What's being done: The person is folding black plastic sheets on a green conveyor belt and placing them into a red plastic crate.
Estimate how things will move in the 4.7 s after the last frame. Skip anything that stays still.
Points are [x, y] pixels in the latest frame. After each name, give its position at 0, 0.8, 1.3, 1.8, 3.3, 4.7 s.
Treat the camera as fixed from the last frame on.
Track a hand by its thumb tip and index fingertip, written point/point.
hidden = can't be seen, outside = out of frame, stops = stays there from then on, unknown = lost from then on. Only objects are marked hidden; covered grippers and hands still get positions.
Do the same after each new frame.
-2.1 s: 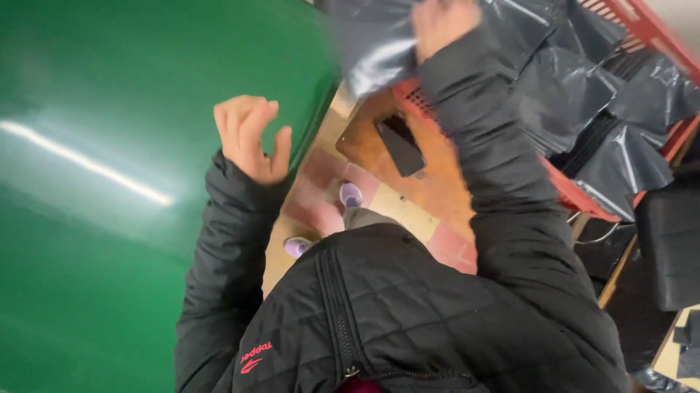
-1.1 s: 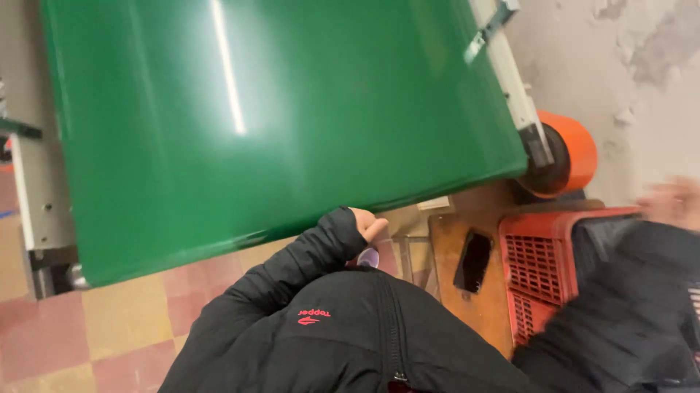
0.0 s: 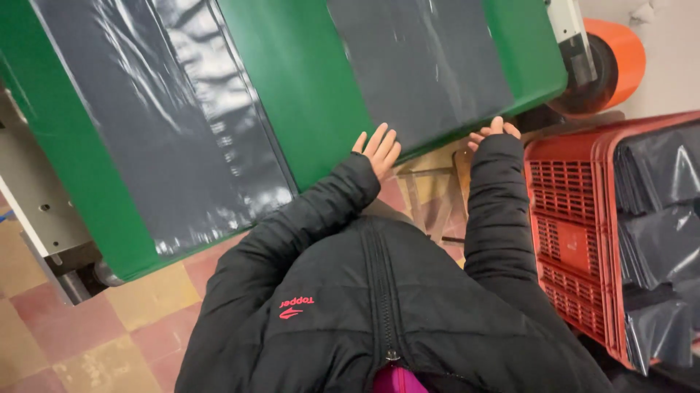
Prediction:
black plastic sheet: [424, 63] [379, 74] [365, 73] [363, 88] [409, 98] [330, 132]
black plastic sheet: [170, 109] [170, 109] [170, 109] [170, 109] [170, 109] [146, 159]
left hand: [392, 168]/[398, 147] [316, 64]/[311, 53] [291, 34]/[277, 27] [267, 86]/[314, 81] [376, 96]/[365, 95] [177, 238]/[174, 225]
right hand: [500, 118]/[500, 119] [466, 32]/[447, 14] [393, 9]/outside [425, 47]/[421, 41] [427, 116]/[412, 115] [259, 216]/[235, 209]

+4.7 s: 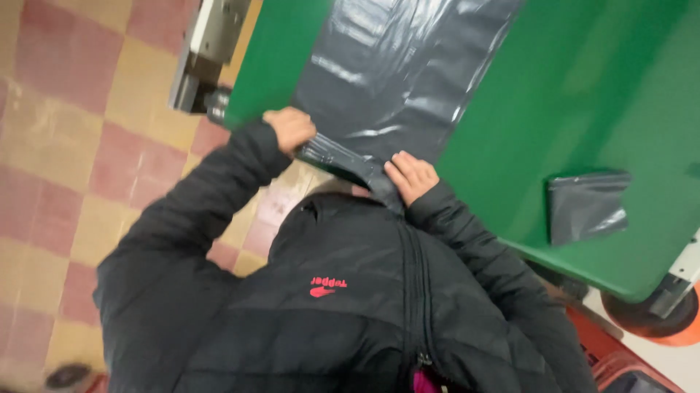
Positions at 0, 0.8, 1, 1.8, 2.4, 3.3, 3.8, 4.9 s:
black plastic sheet: [587, 207] [587, 207] [587, 207] [587, 207] [587, 207] [587, 207] [620, 163] [667, 242]
black plastic sheet: [399, 76] [387, 65] [382, 55] [376, 66] [393, 77] [405, 91] [538, 136] [537, 157]
left hand: [300, 148]/[311, 136] outside outside outside [345, 122]/[341, 116] [394, 67]/[379, 49] [541, 109]/[545, 90] [524, 151]/[546, 145]
right hand: [400, 186]/[388, 166] [466, 17]/[482, 8] [460, 13]/outside [419, 110]/[417, 104] [361, 132]/[359, 99] [416, 115]/[416, 116] [568, 152]/[589, 153] [546, 177]/[605, 161]

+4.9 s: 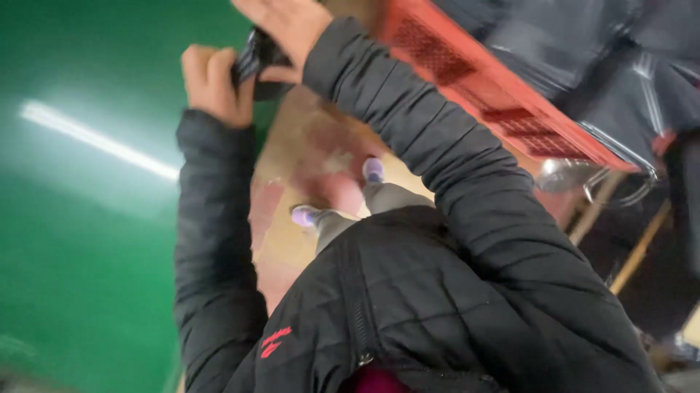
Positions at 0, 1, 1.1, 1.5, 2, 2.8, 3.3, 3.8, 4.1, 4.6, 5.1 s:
black plastic sheet: [262, 63] [616, 134] [614, 132] hidden hidden hidden hidden hidden hidden hidden hidden
black plastic sheet: [258, 57] [613, 123] [615, 121] [639, 145] [639, 145] hidden hidden hidden hidden hidden hidden
left hand: [245, 72]/[231, 52] [616, 165]/[641, 131] [617, 165]/[643, 129] [651, 185]/[690, 155] [311, 103]/[301, 78] [167, 36]/[164, 17] outside outside outside outside outside
right hand: [270, 69]/outside [643, 142]/[686, 121] [651, 138]/[688, 115] outside [371, 72]/[380, 39] outside outside outside outside outside outside

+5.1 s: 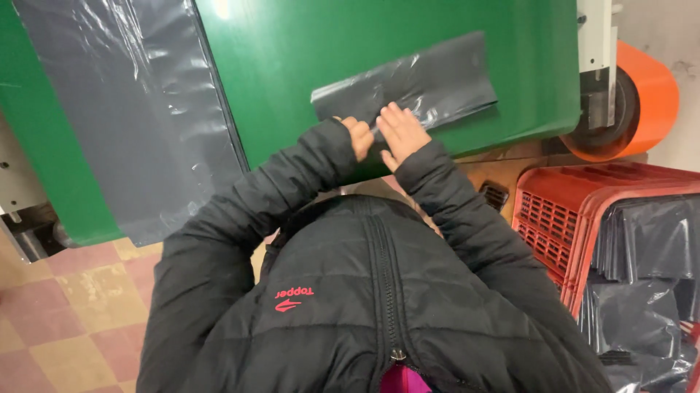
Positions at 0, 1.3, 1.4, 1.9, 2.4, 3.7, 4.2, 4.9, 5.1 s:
black plastic sheet: [131, 109] [182, 60] [199, 56] [203, 70] [205, 42] [188, 83] [207, 93] [250, 82] [261, 77]
left hand: [368, 157]/[361, 146] [239, 211]/[209, 178] [211, 202]/[194, 179] [156, 198]/[155, 182] outside [61, 84]/[74, 62] [155, 153]/[152, 149] [181, 75]/[159, 63] [193, 77]/[180, 63]
right hand: [389, 152]/[381, 123] [270, 183]/[240, 168] [268, 180]/[237, 171] [270, 173]/[267, 160] outside [186, 109]/[172, 105] [173, 146]/[149, 123] [240, 104]/[239, 105] [270, 88]/[286, 75]

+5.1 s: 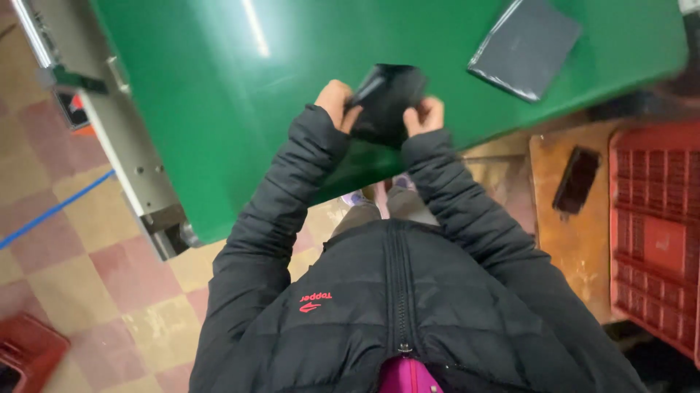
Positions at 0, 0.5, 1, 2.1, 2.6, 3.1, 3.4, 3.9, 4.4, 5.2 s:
black plastic sheet: [525, 48] outside [457, 39] hidden outside hidden hidden hidden hidden hidden
black plastic sheet: [385, 103] [492, 18] [455, 34] hidden outside hidden hidden hidden hidden hidden
black plastic sheet: hidden hidden hidden hidden hidden [480, 6] [480, 6] [496, 53] [461, 47] [445, 51]
left hand: [358, 109]/[351, 97] [465, 1]/outside [438, 34]/[418, 26] [567, 137]/[547, 136] [551, 138]/[529, 146] [510, 149]/[503, 136] [481, 135]/[491, 103] [492, 157]/[498, 146] [398, 29]/[384, 15] [402, 58]/[418, 52]
right hand: [409, 111]/[420, 97] [526, 2]/outside [481, 35]/outside unknown

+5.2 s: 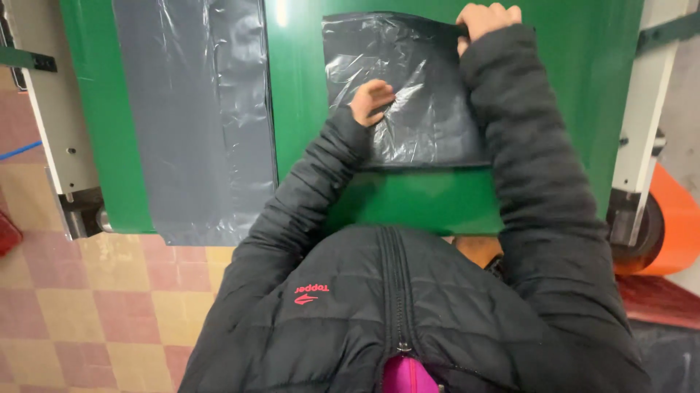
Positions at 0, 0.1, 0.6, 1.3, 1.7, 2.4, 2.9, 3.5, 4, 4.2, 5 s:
black plastic sheet: [405, 92] [403, 99] [425, 131] [451, 131] [451, 125] [457, 127] stops
black plastic sheet: [199, 115] [199, 115] [199, 115] [199, 115] [199, 115] [246, 123] [241, 108] [252, 109] [231, 107] [243, 113] [243, 150]
left hand: [361, 86]/[382, 82] [328, 86]/[369, 84] [369, 169]/[362, 139] [411, 115]/[406, 127] [363, 156]/[350, 136] [245, 216]/[245, 207] [194, 88]/[191, 78] [201, 39]/[194, 32] [173, 68]/[216, 63] [175, 76]/[218, 68] [251, 172]/[256, 165]
right hand: [467, 46]/[468, 34] [472, 83]/[470, 75] [470, 154]/[468, 145] [462, 159]/[455, 152] [453, 176]/[466, 162] [343, 203]/[323, 192] [310, 101]/[309, 74] [289, 57]/[292, 24] [267, 95]/[257, 85] [277, 144]/[266, 140] [262, 192]/[248, 184]

